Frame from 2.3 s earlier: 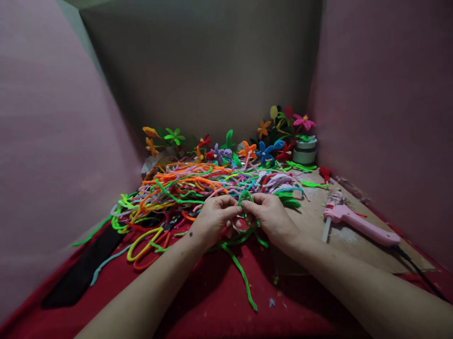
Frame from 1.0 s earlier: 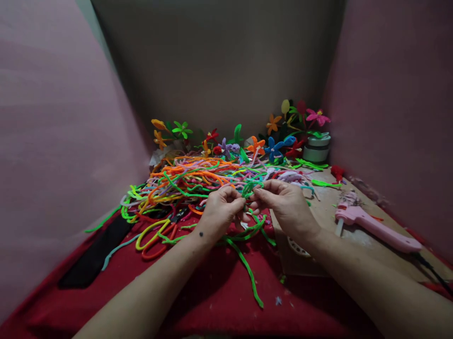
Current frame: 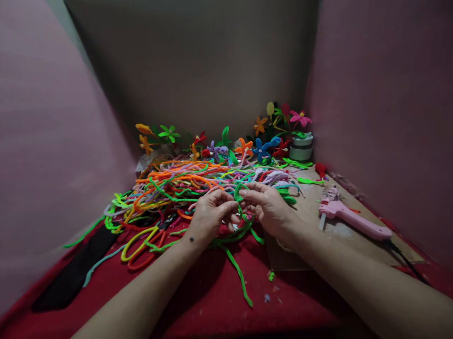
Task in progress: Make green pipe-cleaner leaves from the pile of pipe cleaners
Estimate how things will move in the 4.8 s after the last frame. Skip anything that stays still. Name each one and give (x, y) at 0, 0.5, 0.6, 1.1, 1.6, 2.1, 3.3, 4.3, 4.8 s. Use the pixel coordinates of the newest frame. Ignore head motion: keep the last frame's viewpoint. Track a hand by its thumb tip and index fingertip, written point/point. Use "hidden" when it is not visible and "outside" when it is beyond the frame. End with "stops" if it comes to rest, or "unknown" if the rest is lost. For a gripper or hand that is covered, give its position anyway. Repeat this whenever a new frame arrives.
green pipe-cleaner leaf: (239, 196) (243, 206) (242, 204) (241, 205) (239, 194) (233, 198) (234, 205) (232, 210) (226, 212)
left hand: (242, 202)/(236, 205) (239, 216)/(234, 220) (237, 217)/(230, 221) (240, 215)/(239, 213) (239, 204)/(235, 211) (236, 203)/(236, 200) (232, 203)/(235, 204) (229, 213)/(233, 213) (229, 211)/(227, 217)
right hand: (241, 194)/(244, 192) (241, 193)/(245, 198) (241, 194)/(245, 198) (239, 194)/(245, 198) (237, 199)/(242, 208) (233, 208)/(241, 218) (239, 211)/(242, 217) (233, 217)/(238, 224) (233, 218)/(234, 225)

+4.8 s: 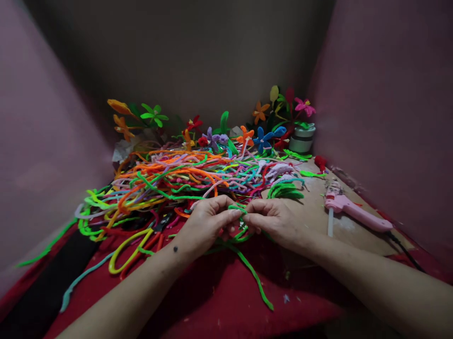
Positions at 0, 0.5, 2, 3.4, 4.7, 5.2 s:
green pipe-cleaner leaf: (240, 213) (249, 217) (242, 206) (247, 205) (258, 192) (259, 194)
left hand: (245, 213)/(240, 218) (242, 218)/(248, 231) (250, 211)/(246, 215) (247, 198)/(245, 201) (254, 203)/(247, 204) (262, 208)/(260, 210)
right hand: (249, 220)/(252, 228) (256, 231)/(254, 234) (246, 221)/(247, 223) (244, 217)/(254, 220) (253, 199)/(258, 196) (252, 197)/(260, 196)

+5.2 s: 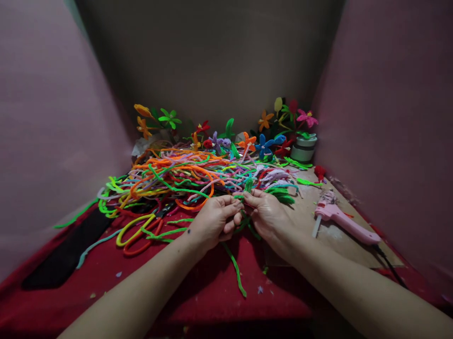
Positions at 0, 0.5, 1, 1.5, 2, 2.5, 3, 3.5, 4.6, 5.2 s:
green pipe-cleaner leaf: (246, 192) (254, 183) (232, 195) (228, 200) (228, 200) (234, 206) (243, 190) (243, 190) (243, 196) (244, 197)
left hand: (246, 204)/(246, 207) (250, 221)/(242, 228) (235, 196)/(232, 203) (235, 198)/(228, 209) (235, 202)/(230, 208) (235, 203)/(232, 208) (239, 200)/(234, 199) (241, 199)/(239, 203) (237, 202)/(235, 206) (238, 202)/(233, 206)
right hand: (240, 194)/(247, 194) (247, 184)/(251, 188) (231, 210)/(235, 213) (232, 209)/(233, 212) (230, 216)/(234, 218) (233, 218)/(237, 216) (241, 194)/(247, 197) (240, 196)/(245, 197) (239, 201)/(243, 202) (239, 199)/(239, 201)

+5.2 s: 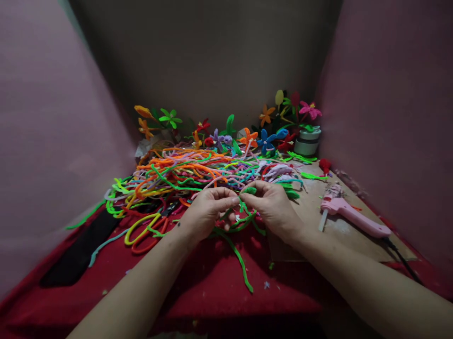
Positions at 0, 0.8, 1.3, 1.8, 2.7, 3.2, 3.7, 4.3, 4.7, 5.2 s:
green pipe-cleaner leaf: (246, 193) (244, 192) (246, 193) (245, 192) (247, 190) (282, 205) (282, 200) (280, 193) (283, 193) (289, 204)
left hand: (240, 199)/(237, 203) (228, 191)/(233, 202) (236, 203)/(233, 218) (231, 203)/(232, 206) (240, 193)/(238, 195) (273, 207)/(271, 204) (271, 202)/(269, 204) (270, 197)/(266, 200) (271, 198)/(269, 201) (223, 192)/(223, 195)
right hand: (242, 196)/(242, 197) (241, 197)/(241, 198) (241, 197)/(240, 197) (245, 196)/(243, 197) (233, 232)/(233, 236) (226, 250)/(231, 252) (219, 252)/(230, 254) (221, 244)/(230, 247) (225, 246)/(233, 249) (252, 186)/(246, 194)

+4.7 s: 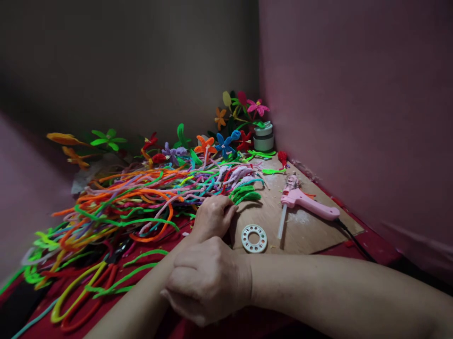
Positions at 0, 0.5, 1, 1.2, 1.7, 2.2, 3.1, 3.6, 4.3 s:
green pipe-cleaner leaf: (247, 198) (254, 208) stops
long green pipe cleaner: (185, 280) (185, 280) (183, 273) (187, 259) (171, 236) (183, 226) (177, 228) (166, 223) (170, 223)
left hand: (235, 207)/(233, 211) (169, 222)/(172, 224) (158, 268)/(159, 276) (146, 265)/(148, 272) (162, 233)/(175, 222) (179, 220)/(181, 219) (178, 222)/(181, 229) (173, 223)/(179, 223) (183, 222)/(171, 242)
right hand: (164, 301)/(182, 295) (200, 207)/(196, 217) (187, 250)/(184, 256) (186, 250)/(182, 256) (183, 218)/(187, 222) (188, 223)/(190, 224) (180, 237)/(181, 248) (180, 235)/(182, 245) (181, 239)/(192, 247)

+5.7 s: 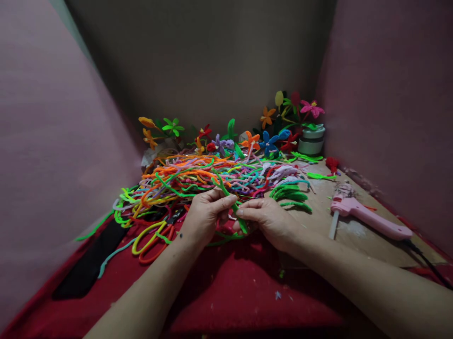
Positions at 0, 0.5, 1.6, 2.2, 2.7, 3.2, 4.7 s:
long green pipe cleaner: (234, 204) (238, 203) (239, 203) (235, 214) (239, 207) (238, 204) (238, 213)
left hand: (237, 197)/(228, 207) (239, 199)/(228, 213) (233, 207)/(239, 204) (236, 223)/(230, 232) (237, 208)/(229, 217) (239, 213)/(232, 221) (231, 212)/(228, 218)
right hand: (237, 216)/(239, 223) (240, 213)/(241, 220) (241, 213)/(246, 218) (238, 227)/(243, 235) (244, 215)/(241, 222) (241, 220)/(243, 231) (243, 209)/(242, 217)

